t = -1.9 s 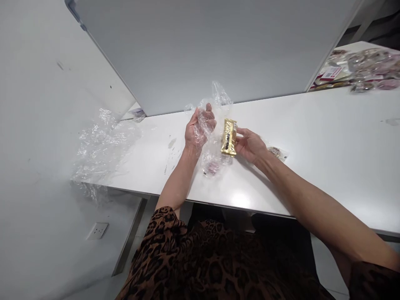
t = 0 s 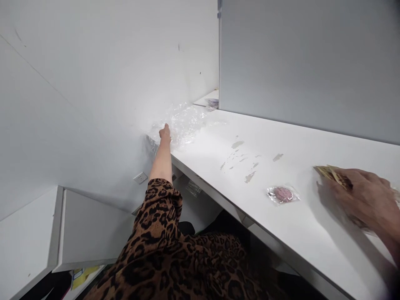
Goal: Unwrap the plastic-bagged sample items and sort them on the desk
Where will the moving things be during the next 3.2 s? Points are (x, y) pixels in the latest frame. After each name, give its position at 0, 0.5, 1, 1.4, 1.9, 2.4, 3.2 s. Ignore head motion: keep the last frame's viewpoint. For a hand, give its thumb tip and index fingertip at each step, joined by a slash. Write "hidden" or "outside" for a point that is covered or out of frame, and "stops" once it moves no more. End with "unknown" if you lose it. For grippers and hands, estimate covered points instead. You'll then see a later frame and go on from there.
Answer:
gold foil sachets: (333, 176) (354, 186) stops
wrapped pink round sample: (283, 194) (283, 194) (290, 203) outside outside outside outside
right hand: (329, 180)/(324, 173) (295, 185)/(291, 171) (283, 211)/(281, 203) outside (399, 229)/outside outside outside

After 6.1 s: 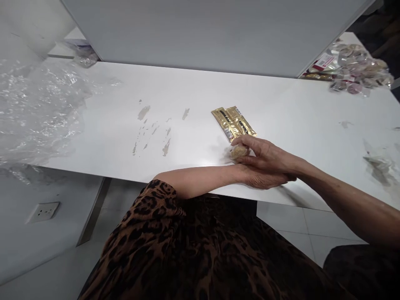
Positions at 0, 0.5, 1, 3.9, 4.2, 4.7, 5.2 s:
wrapped tan round sample: (239, 151) (377, 89) hidden hidden hidden hidden hidden
right hand: (239, 157)/(233, 150) (337, 97)/(354, 91) unknown

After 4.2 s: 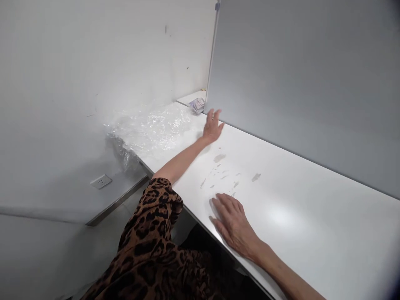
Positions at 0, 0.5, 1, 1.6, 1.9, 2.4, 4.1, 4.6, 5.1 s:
crumpled clear plastic wrap pile: (149, 131) (149, 131) (149, 131) (149, 131) (149, 131) (149, 131) (272, 163) (233, 194) (205, 125)
purple sachet pack: (197, 106) (197, 106) (198, 105) (234, 132) (293, 176) (301, 185) stops
left hand: (224, 122)/(221, 110) (203, 110)/(193, 95) (200, 111)/(193, 102) (229, 142)/(227, 127) (280, 186)/(282, 164) (186, 140)/(168, 114) (248, 224)/(242, 191) unknown

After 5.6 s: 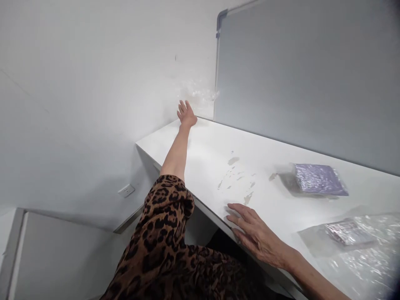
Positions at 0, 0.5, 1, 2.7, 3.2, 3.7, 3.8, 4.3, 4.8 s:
large clear plastic bag: (359, 254) (359, 254) (359, 254) hidden hidden hidden hidden (245, 178) (226, 168)
long red and white box: (348, 232) (348, 232) (348, 232) hidden hidden outside stops
left hand: (195, 116)/(186, 100) (264, 174)/(266, 169) (357, 257)/(354, 223) (332, 217)/(338, 217) (344, 219)/(345, 224) (369, 203)/(381, 215) (338, 189)/(358, 198) (211, 178)/(213, 164) (243, 184)/(239, 172)
right hand: (238, 230)/(226, 219) (237, 230)/(227, 225) (289, 299)/(269, 281) unknown

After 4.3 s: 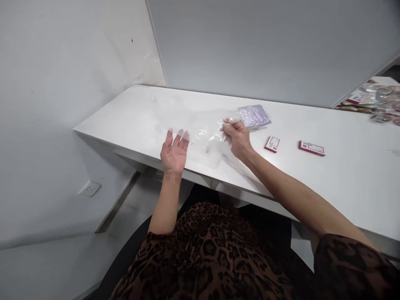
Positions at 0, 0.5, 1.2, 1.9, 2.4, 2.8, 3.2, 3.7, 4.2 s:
purple sachet pack: (254, 116) (254, 116) (249, 115) (260, 114) (271, 105) (269, 124) (256, 112) (260, 127) (264, 141)
large clear plastic bag: (200, 132) (183, 127) (177, 125) stops
clear cling film sheet: hidden hidden hidden hidden hidden hidden (249, 119) (252, 130) (254, 141)
left hand: (170, 140)/(171, 127) (199, 137)/(195, 129) (209, 129)/(202, 121) (250, 116)/(249, 107) (245, 99)/(253, 107) (264, 122)/(264, 121) (247, 114)/(249, 111) unknown
right hand: (221, 123)/(225, 122) (232, 124)/(238, 120) (244, 127)/(246, 114) (266, 115)/(262, 111) (296, 99)/(287, 109) (279, 108)/(278, 109) (256, 123)/(263, 122) (280, 125)/(285, 116) (312, 100)/(304, 114)

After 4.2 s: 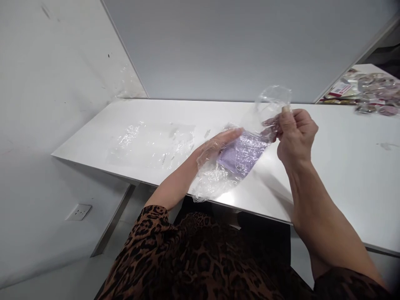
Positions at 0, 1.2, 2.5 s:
purple sachet pack: (242, 152) (244, 130) hidden
clear cling film sheet: (234, 152) (238, 152) (226, 139)
left hand: (245, 135)/(246, 135) (232, 122)/(235, 127) (208, 111)/(209, 120)
right hand: (283, 107)/(279, 121) (254, 119)/(251, 127) unknown

